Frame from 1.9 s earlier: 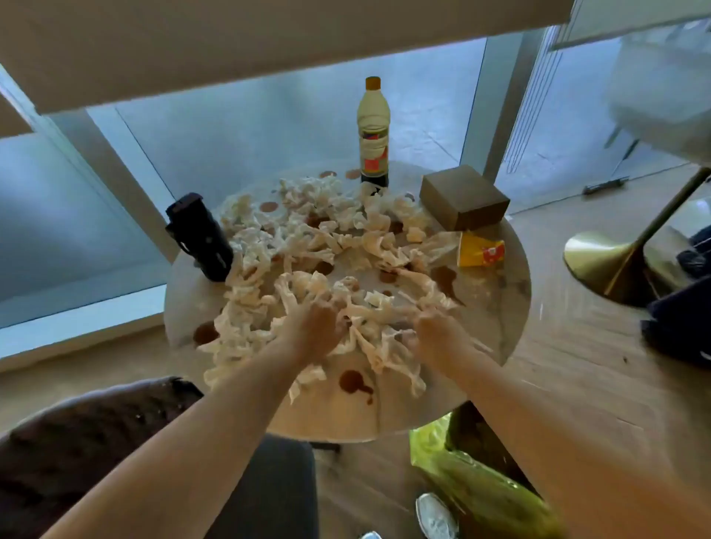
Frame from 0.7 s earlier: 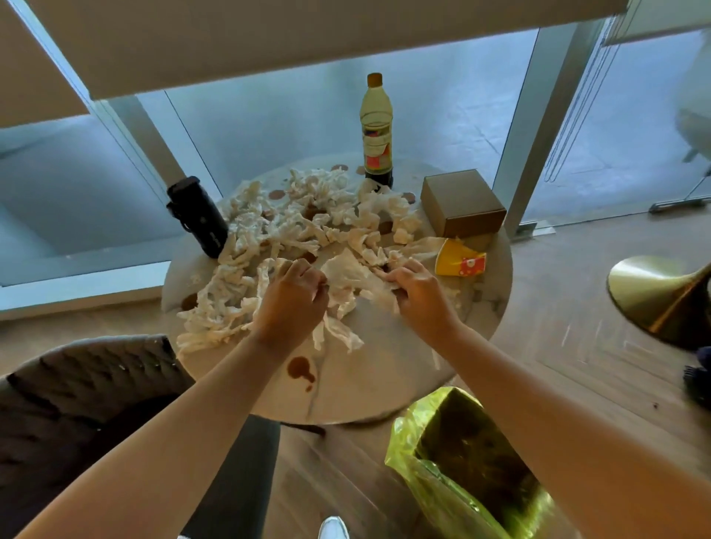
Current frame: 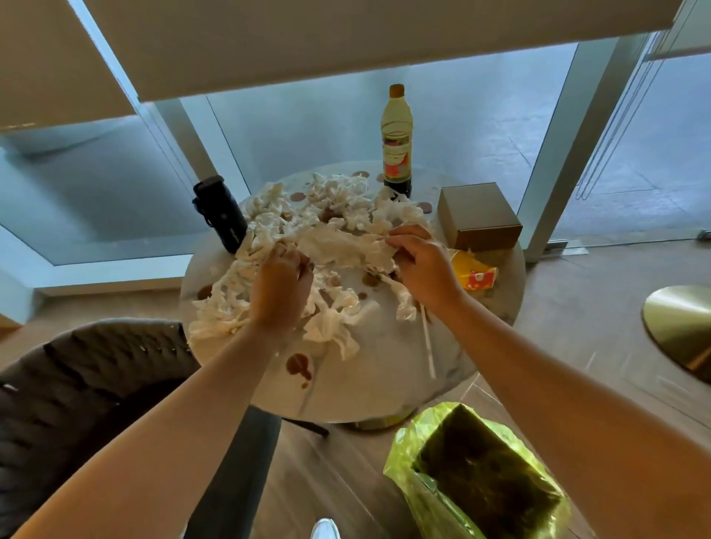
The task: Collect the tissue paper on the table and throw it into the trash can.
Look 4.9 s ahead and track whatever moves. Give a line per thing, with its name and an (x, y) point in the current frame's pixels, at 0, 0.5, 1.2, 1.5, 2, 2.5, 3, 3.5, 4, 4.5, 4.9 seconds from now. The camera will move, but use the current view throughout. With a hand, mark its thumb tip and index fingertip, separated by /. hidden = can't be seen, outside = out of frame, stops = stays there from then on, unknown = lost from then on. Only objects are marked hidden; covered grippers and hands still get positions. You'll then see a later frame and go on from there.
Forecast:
crumpled white tissue: (344, 247) (434, 324) (488, 479) (462, 475) (462, 475) (462, 475) (462, 475) (462, 475) (462, 475) hidden hidden
white straw: (428, 339) (428, 339) (428, 339) (428, 339) (428, 339) (428, 339) (432, 336) (461, 344) (535, 503) hidden hidden
crumpled white tissue: hidden hidden hidden hidden (365, 316) (365, 316) (358, 319) (444, 403) (515, 505) (521, 484) hidden
left hand: (307, 262)/(305, 265) (411, 342)/(405, 338) (469, 466)/(465, 465) (469, 489)/(473, 480) (470, 453)/(481, 437) (341, 342)/(335, 319) (333, 316)/(338, 307) (429, 375)/(435, 368) (492, 478)/(489, 474) (501, 465)/(495, 447) (459, 398)/(461, 380)
right hand: (398, 250)/(389, 240) (488, 342)/(486, 337) (518, 513)/(509, 487) (524, 524)/(519, 499) (508, 389)/(501, 376) (420, 337)/(434, 333) (416, 333)/(421, 339) (464, 372)/(471, 382) (560, 520)/(565, 528) (533, 474)/(529, 457) (472, 358)/(463, 341)

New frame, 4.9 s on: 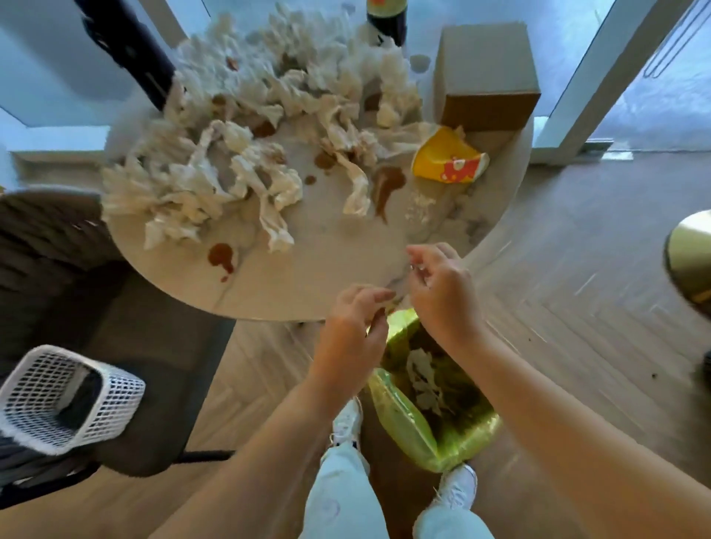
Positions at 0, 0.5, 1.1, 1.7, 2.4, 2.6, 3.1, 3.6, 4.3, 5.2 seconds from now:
twisted white tissue: (274, 226) (276, 224) (240, 190) (431, 399) hidden hidden hidden hidden hidden hidden
twisted white tissue: (357, 187) (345, 162) (330, 154) (482, 410) (455, 403) hidden hidden hidden hidden hidden
small tissue wad: (286, 187) (286, 187) (286, 187) (286, 187) (286, 187) (286, 187) (286, 187) (290, 183) (291, 186) (421, 399)
flat white tissue: (402, 139) (402, 139) (402, 139) (402, 139) (402, 139) (402, 139) (402, 139) (404, 131) (398, 127) (488, 366)
left hand: (384, 312)/(393, 292) (288, 235)/(276, 208) (248, 201)/(244, 190) (450, 429)/(454, 423) (423, 410)/(427, 396) (425, 399)/(431, 381) (346, 295)/(352, 277) (298, 196)/(286, 169) (296, 211)/(294, 191) (434, 420)/(427, 400)
right hand: (415, 267)/(410, 246) (356, 191)/(351, 166) (344, 178)/(337, 169) (501, 415)/(492, 411) (484, 403)/(470, 386) (484, 377)/(466, 359) (424, 253)/(408, 240) (363, 154)/(356, 139) (361, 136)/(353, 129) (455, 408)/(444, 400)

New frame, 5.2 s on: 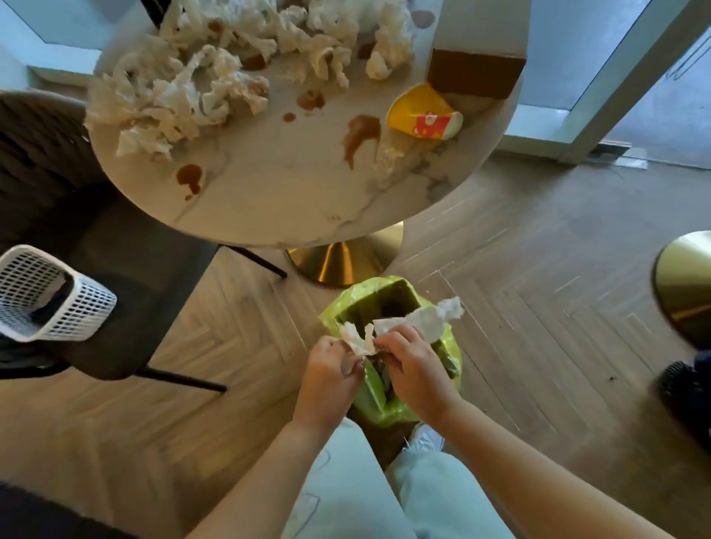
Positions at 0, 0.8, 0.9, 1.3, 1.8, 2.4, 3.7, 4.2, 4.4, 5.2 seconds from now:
small tissue wad: (355, 340) (382, 345) (385, 343) hidden hidden hidden hidden hidden hidden hidden
flat white tissue: (422, 320) (400, 339) (400, 339) hidden hidden hidden hidden hidden hidden hidden
stained crumpled tissue: (251, 89) (251, 89) (251, 89) (251, 89) (251, 89) (248, 93) (384, 247) (429, 340) (419, 356) hidden
small white tissue scrap: hidden hidden hidden hidden hidden (198, 92) (331, 262) (407, 349) (397, 362) hidden
left hand: (363, 359)/(361, 342) (382, 347)/(380, 332) (380, 345)/(381, 331) (372, 338)/(376, 324) (270, 223)/(272, 203) (222, 123)/(220, 102) (374, 288)/(378, 277) (392, 356)/(397, 353) (394, 355)/(396, 351) (277, 259)/(285, 246)
right hand: (382, 350)/(374, 342) (412, 368)/(406, 350) (418, 368)/(413, 347) (419, 332)/(407, 314) (346, 179)/(331, 164) (257, 102)/(251, 82) (401, 252)/(404, 236) (453, 362)/(455, 366) (434, 366)/(437, 371) (322, 227)/(315, 221)

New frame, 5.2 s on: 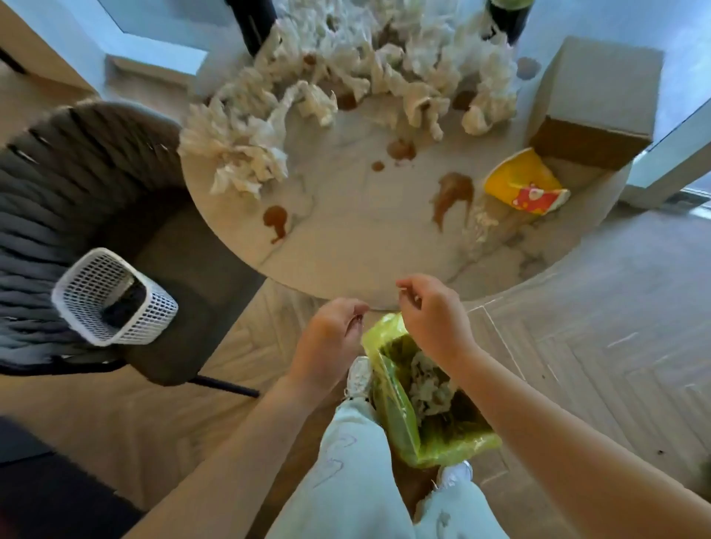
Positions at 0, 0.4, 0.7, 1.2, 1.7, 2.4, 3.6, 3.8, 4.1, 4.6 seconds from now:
crumpled white tissue: (233, 179) (233, 179) (234, 167) (243, 181) (384, 322) hidden hidden hidden hidden hidden
crumpled white tissue: (268, 165) (268, 165) (260, 161) (282, 169) (410, 293) hidden hidden hidden hidden hidden
twisted white tissue strip: (276, 117) (276, 117) (276, 117) (276, 117) (276, 117) hidden (280, 95) (278, 93) (291, 103) (415, 286)
left hand: (356, 319)/(365, 305) (255, 197)/(248, 177) (252, 177)/(242, 164) (249, 196)/(243, 175) (391, 331)/(388, 304) (445, 401)/(443, 377) (283, 130)/(282, 104) (276, 123)/(284, 112) (294, 127)/(293, 123) (413, 313)/(410, 300)
right hand: (406, 293)/(398, 283) (297, 183)/(300, 163) (264, 165)/(261, 150) (293, 181)/(287, 168) (417, 307)/(417, 287) (513, 412)/(499, 384) (322, 113)/(311, 94) (329, 113)/(322, 111) (343, 122)/(339, 111) (436, 283)/(433, 265)

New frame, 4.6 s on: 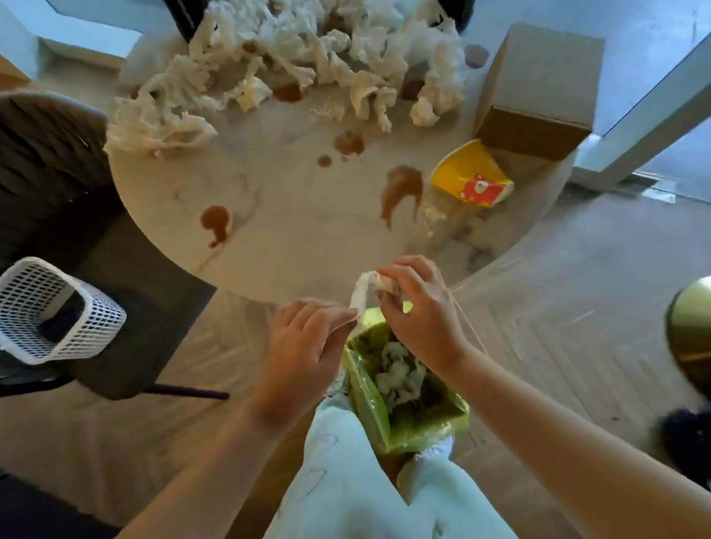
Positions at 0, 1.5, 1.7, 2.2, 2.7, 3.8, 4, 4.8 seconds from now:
small tissue wad: (251, 93) (251, 93) (251, 93) (251, 93) (259, 108) (466, 408) (449, 405) hidden
crumpled white tissue: (189, 131) (189, 131) (189, 131) (200, 127) (219, 142) (439, 437) (432, 418) hidden
left hand: (359, 324)/(355, 311) (316, 257)/(322, 237) (249, 189)/(243, 162) (206, 145)/(205, 127) (217, 160)/(216, 139) (441, 438)/(436, 414) (435, 417)/(432, 395) (350, 373)/(355, 351)
right hand: (386, 289)/(383, 270) (369, 227)/(354, 212) (309, 152)/(294, 134) (259, 102)/(248, 78) (265, 110)/(262, 105) (472, 409)/(468, 397) (457, 404)/(451, 391) (405, 318)/(387, 302)

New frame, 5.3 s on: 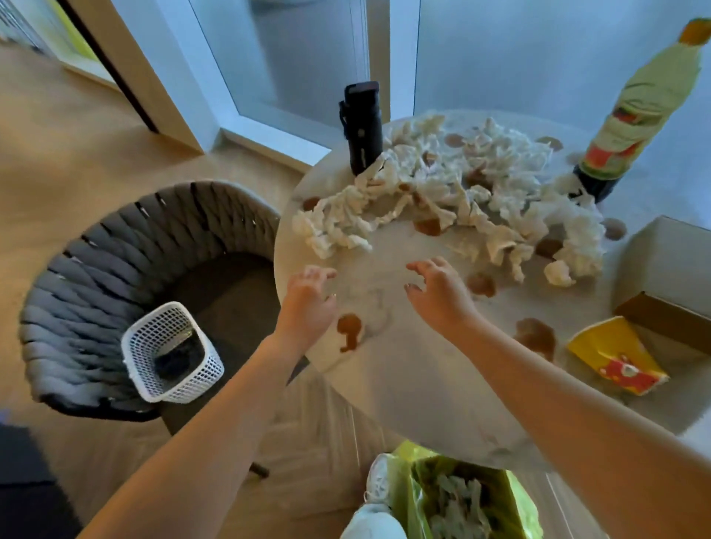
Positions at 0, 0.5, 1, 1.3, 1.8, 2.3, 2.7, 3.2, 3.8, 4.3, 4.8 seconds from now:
crumpled white tissue: (320, 244) (317, 241) (339, 257) (387, 330) outside outside hidden hidden hidden hidden hidden
twisted white tissue: (351, 239) (343, 238) (372, 252) (431, 322) outside outside hidden hidden hidden hidden hidden
long crumpled white tissue: (308, 220) (308, 220) (308, 220) (308, 220) (308, 220) (308, 220) (308, 220) (308, 220) (323, 227) (332, 242) (474, 383)
thin twisted white tissue: (391, 212) (391, 212) (391, 212) (391, 212) (391, 212) (391, 212) (391, 212) (391, 212) (382, 219) (406, 254) (509, 400)
left hand: (333, 297)/(332, 273) (326, 247)/(329, 243) (325, 275)/(334, 273) (376, 354)/(382, 356) outside outside outside (384, 283)/(390, 278) (322, 236)/(320, 214) (324, 281)/(335, 251) (433, 446)/(475, 424)
right hand: (408, 285)/(408, 264) (358, 246)/(350, 244) (399, 270)/(391, 268) (466, 351)/(456, 344) outside outside outside/(542, 522) (442, 265)/(434, 250) (377, 229)/(377, 232) (414, 260)/(404, 263) (510, 422)/(502, 423)

